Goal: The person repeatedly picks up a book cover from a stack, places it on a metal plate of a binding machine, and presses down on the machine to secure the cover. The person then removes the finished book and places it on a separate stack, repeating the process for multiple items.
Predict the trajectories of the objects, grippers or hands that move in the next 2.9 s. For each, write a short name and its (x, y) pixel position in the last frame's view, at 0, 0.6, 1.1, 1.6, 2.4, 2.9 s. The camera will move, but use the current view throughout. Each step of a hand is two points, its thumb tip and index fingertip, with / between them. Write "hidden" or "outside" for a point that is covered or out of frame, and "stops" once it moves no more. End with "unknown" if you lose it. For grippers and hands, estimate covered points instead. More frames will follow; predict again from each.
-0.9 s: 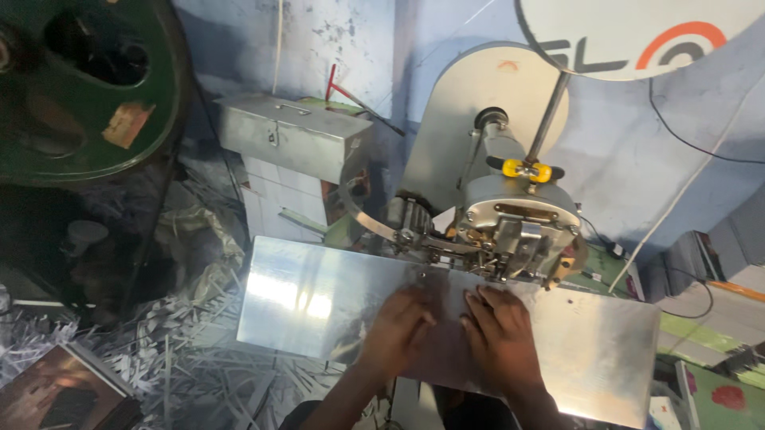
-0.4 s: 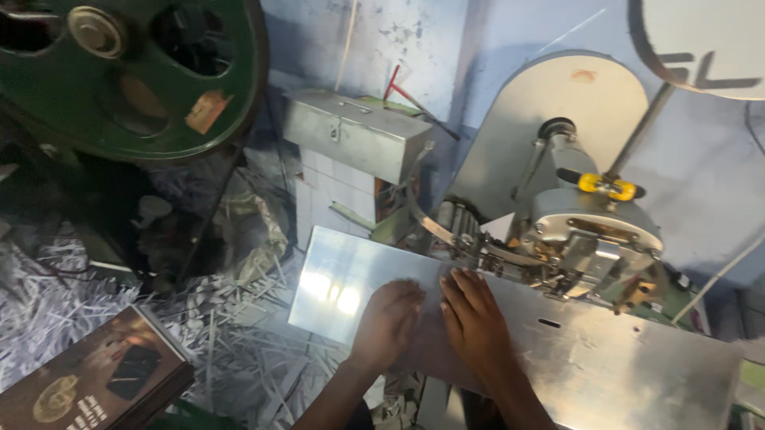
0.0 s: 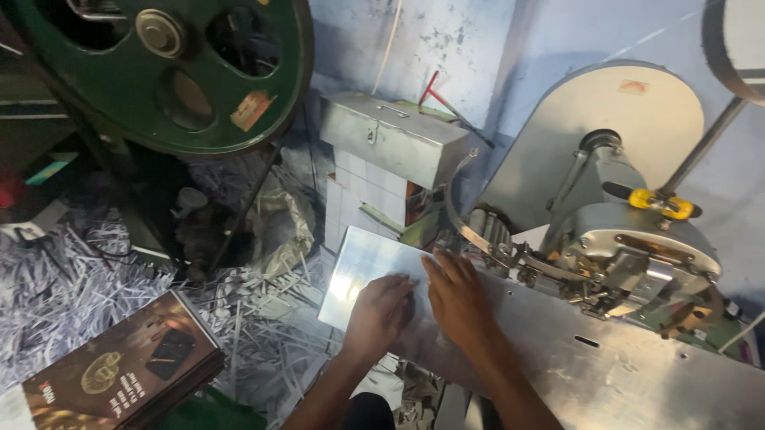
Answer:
long brown and blue printed book cover with pages: (102, 370) (102, 370) (102, 370) (37, 408) outside (20, 387)
left hand: (401, 302)/(411, 282) (312, 324)/(318, 307) (233, 355)/(196, 319) (215, 362)/(213, 340) (235, 351)/(237, 327) (275, 356)/(275, 334)
right hand: (430, 283)/(426, 257) (399, 260)/(412, 241) (400, 259)/(411, 240) (401, 260)/(412, 237) (301, 285)/(306, 288) (289, 303)/(284, 318)

